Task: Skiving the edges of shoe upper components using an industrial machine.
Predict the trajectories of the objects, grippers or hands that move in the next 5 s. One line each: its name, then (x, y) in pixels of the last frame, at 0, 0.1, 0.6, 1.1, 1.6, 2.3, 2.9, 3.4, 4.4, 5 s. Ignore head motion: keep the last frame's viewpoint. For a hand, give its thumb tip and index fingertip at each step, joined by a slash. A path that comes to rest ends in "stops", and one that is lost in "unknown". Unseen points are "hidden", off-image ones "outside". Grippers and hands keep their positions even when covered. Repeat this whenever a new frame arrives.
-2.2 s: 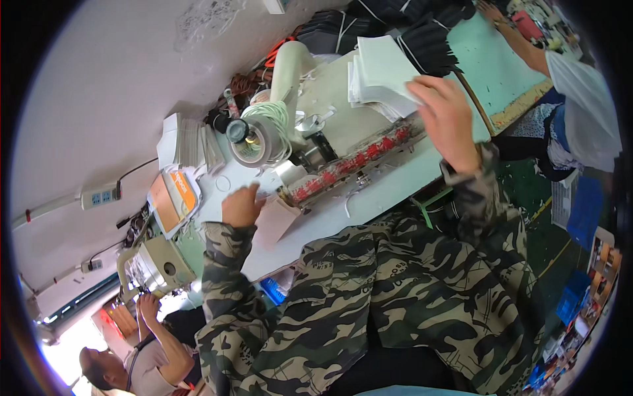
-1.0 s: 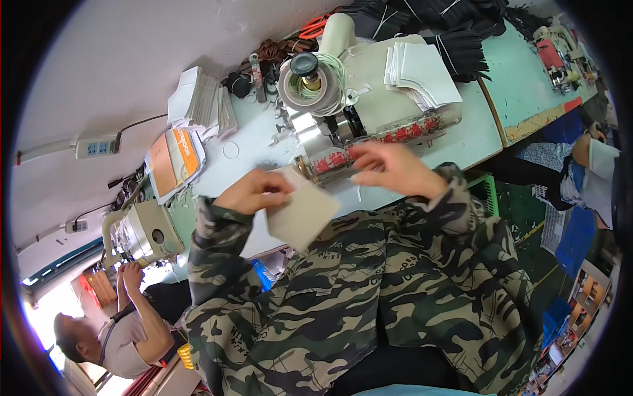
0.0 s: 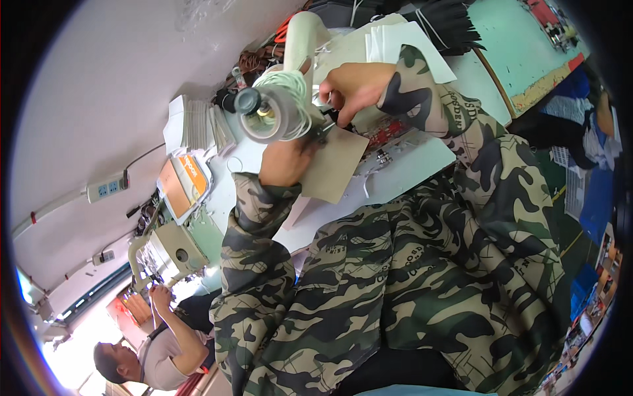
beige shoe upper piece: (334, 163) (332, 168) (350, 171) (319, 184) (398, 41) (378, 52) (378, 52) (378, 52) hidden hidden
beige shoe upper piece: hidden hidden hidden hidden (285, 204) (283, 197) (299, 182) (353, 168) (401, 53) (401, 53)
beige shoe upper piece: hidden hidden hidden hidden hidden hidden hidden hidden (286, 201) (316, 199)
left hand: (313, 148)/(310, 140) (314, 147)/(313, 137) (303, 174)/(306, 169) (296, 163)/(292, 166) (272, 180)/(264, 173) (270, 199)/(266, 191) (290, 158)/(290, 159) (315, 176)/(328, 177) (277, 201)/(270, 192) (304, 186)/(306, 186)
right hand: (344, 125)/(329, 102) (342, 129)/(328, 107) (354, 149)/(351, 146) (351, 175)/(349, 170) (421, 82)/(419, 63) (388, 89)/(401, 51) (342, 156)/(341, 141) (352, 138)/(349, 132) (385, 127)/(383, 108) (336, 190)/(334, 179)

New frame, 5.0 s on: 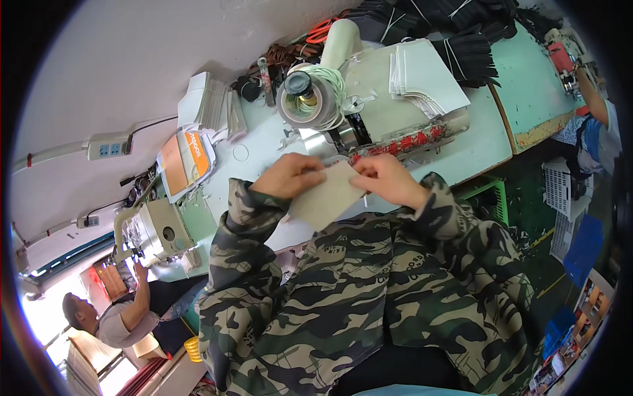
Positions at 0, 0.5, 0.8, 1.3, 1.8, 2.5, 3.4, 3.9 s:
beige shoe upper piece: (326, 196) (366, 160) (369, 180) (357, 172) (437, 73) stops
beige shoe upper piece: hidden hidden hidden hidden (293, 195) (293, 195) (320, 177) (355, 162)
left hand: (321, 179)/(321, 181) (334, 142)/(333, 139) (330, 172)/(337, 181) (330, 145)/(318, 148) (284, 198)/(279, 186) (283, 189)/(281, 178) (312, 152)/(310, 153) (334, 143)/(330, 153)
right hand: (351, 189)/(349, 179) (364, 130)/(355, 110) (376, 151)/(373, 144) (383, 170)/(381, 159) (427, 124)/(429, 108) (349, 150)/(354, 147) (362, 163)/(366, 153) (370, 134)/(359, 108)

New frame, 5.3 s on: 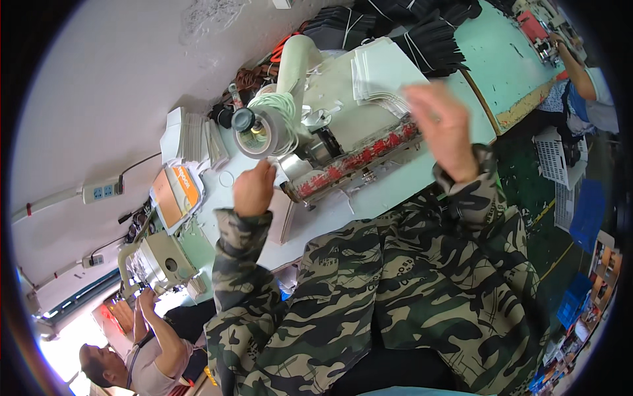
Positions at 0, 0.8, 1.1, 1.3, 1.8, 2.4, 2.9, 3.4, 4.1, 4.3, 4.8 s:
beige shoe upper piece: (278, 213) (317, 207) (300, 191) (311, 183) (339, 195) (360, 157) (401, 71) stops
beige shoe upper piece: hidden hidden hidden hidden hidden hidden (274, 200) (274, 200) (307, 204) (298, 192) (347, 162)
left hand: (280, 177)/(273, 171) (308, 190)/(308, 198) (290, 171)/(290, 171) (304, 160)/(305, 144) (309, 186)/(316, 194) (294, 154)/(294, 165) (266, 201)/(257, 193) (263, 198)/(258, 185) (298, 191)/(298, 192) (289, 172)/(289, 173) (304, 172)/(308, 172)
right hand: (408, 106)/(405, 90) (335, 196)/(336, 189) (346, 178)/(351, 169) (341, 157)/(335, 133) (352, 173)/(354, 169) (391, 151)/(383, 141) (373, 155)/(372, 141) (367, 187)/(364, 177) (330, 186)/(330, 182) (338, 173)/(342, 165) (348, 136)/(343, 129)

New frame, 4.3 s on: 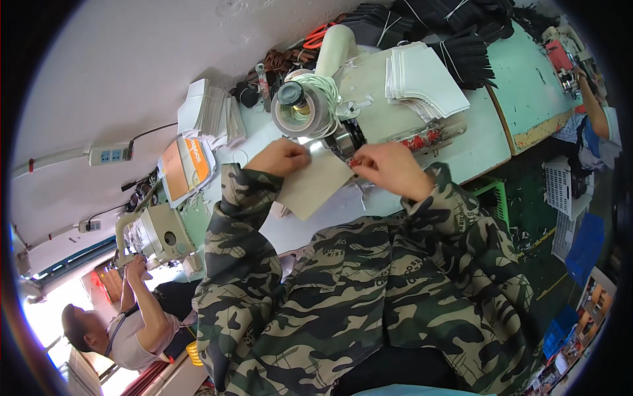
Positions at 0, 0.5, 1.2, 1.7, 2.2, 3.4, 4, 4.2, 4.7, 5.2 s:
beige shoe upper piece: (315, 183) (369, 160) (361, 169) (435, 77) (435, 77) (435, 77) hidden hidden hidden hidden
beige shoe upper piece: hidden hidden hidden (280, 185) (320, 179) (329, 190) (432, 74) (435, 79) stops
left hand: (307, 163)/(307, 164) (324, 164)/(326, 165) (330, 149)/(319, 158) (271, 185)/(261, 174) (305, 166)/(302, 171) (311, 170)/(310, 172) (279, 186)/(276, 172) (277, 188)/(272, 177) (276, 186)/(272, 180) (278, 185)/(274, 172)
right hand: (357, 170)/(361, 163) (373, 135)/(368, 127) (395, 169)/(391, 161) (399, 156)/(401, 142) (354, 193)/(356, 190) (359, 188)/(359, 183) (442, 112)/(441, 97) (386, 164)/(387, 148) (365, 190)/(364, 178) (371, 192)/(368, 182)

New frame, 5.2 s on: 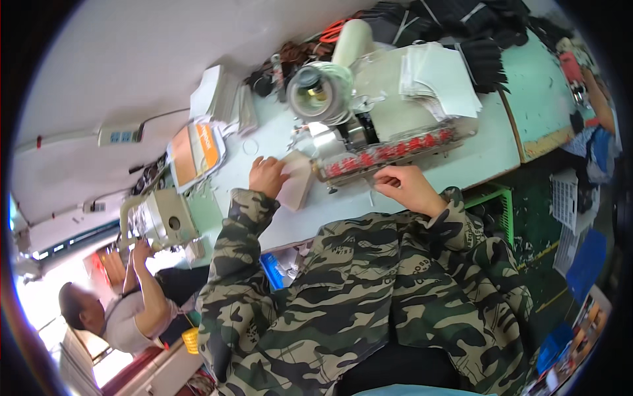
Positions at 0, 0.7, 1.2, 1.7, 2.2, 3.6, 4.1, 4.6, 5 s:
beige shoe upper piece: (295, 179) (326, 193) (368, 161) (358, 188) (379, 161) (452, 82) stops
beige shoe upper piece: hidden hidden hidden hidden hidden (323, 207) (320, 182) (344, 169) (353, 164)
left hand: (286, 177)/(283, 164) (322, 174)/(319, 176) (348, 149)/(335, 156) (331, 173)/(336, 182) (334, 143)/(329, 152) (327, 183)/(326, 181) (315, 159)/(313, 158) (349, 126)/(356, 88) (344, 137)/(333, 138)
right hand: (379, 188)/(377, 179) (355, 179)/(356, 172) (375, 132)/(363, 107) (383, 170)/(383, 167) (405, 168)/(402, 157) (359, 178)/(355, 174) (361, 176)/(366, 168) (373, 144)/(363, 117) (372, 136)/(359, 111)

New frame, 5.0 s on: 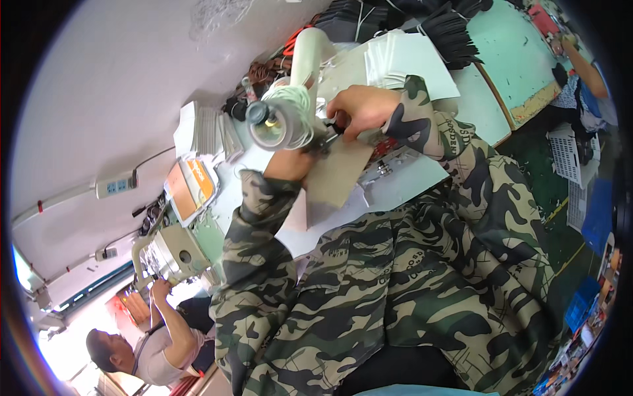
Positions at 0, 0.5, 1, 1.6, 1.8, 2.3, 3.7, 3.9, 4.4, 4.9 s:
beige shoe upper piece: (338, 171) (353, 191) (327, 188) (412, 67) hidden hidden hidden hidden hidden hidden
stack of pale shoe upper pieces: (408, 64) (408, 64) (408, 64) (395, 69) (384, 73) (318, 101) (462, 130) stops
left hand: (323, 147)/(314, 150) (317, 187)/(323, 199) (308, 165)/(303, 170) (370, 174)/(370, 156) (362, 99)/(338, 86) (329, 107)/(310, 93) (295, 219)/(268, 189) (308, 219)/(288, 181) (278, 143)/(286, 144) (269, 139)/(281, 148)
right hand: (350, 140)/(334, 118) (358, 164)/(357, 157) (354, 182)/(352, 177) (428, 74)/(433, 55) (399, 64)/(396, 69) (349, 149)/(341, 107) (477, 126)/(489, 119) (408, 167)/(405, 158) (415, 201)/(414, 182) (388, 180)/(390, 169)

